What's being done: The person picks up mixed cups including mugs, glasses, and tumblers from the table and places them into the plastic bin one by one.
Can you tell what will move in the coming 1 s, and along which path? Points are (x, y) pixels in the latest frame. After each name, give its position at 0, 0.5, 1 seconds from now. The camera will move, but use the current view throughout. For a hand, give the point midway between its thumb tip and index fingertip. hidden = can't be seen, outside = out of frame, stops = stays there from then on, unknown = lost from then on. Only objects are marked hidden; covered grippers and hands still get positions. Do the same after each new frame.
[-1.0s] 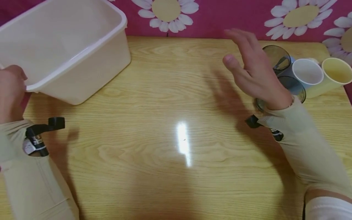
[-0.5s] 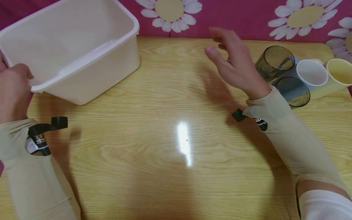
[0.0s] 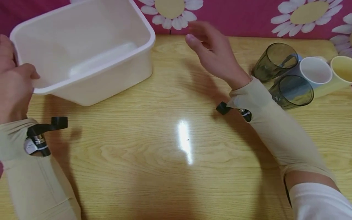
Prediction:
white plastic bin: (88, 50) (104, 56) hidden
left hand: (32, 55) (41, 53) unknown
right hand: (189, 35) (173, 28) unknown

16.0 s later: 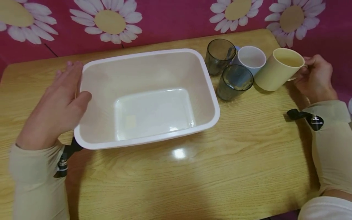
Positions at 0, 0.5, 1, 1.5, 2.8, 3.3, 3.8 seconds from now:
yellow mug: (282, 65) (290, 56) (304, 43) (301, 29) hidden hidden hidden

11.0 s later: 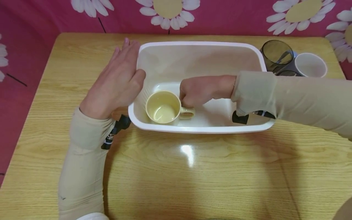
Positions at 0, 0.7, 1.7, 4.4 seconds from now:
right hand: (193, 103) (190, 99) (197, 86) (308, 31)

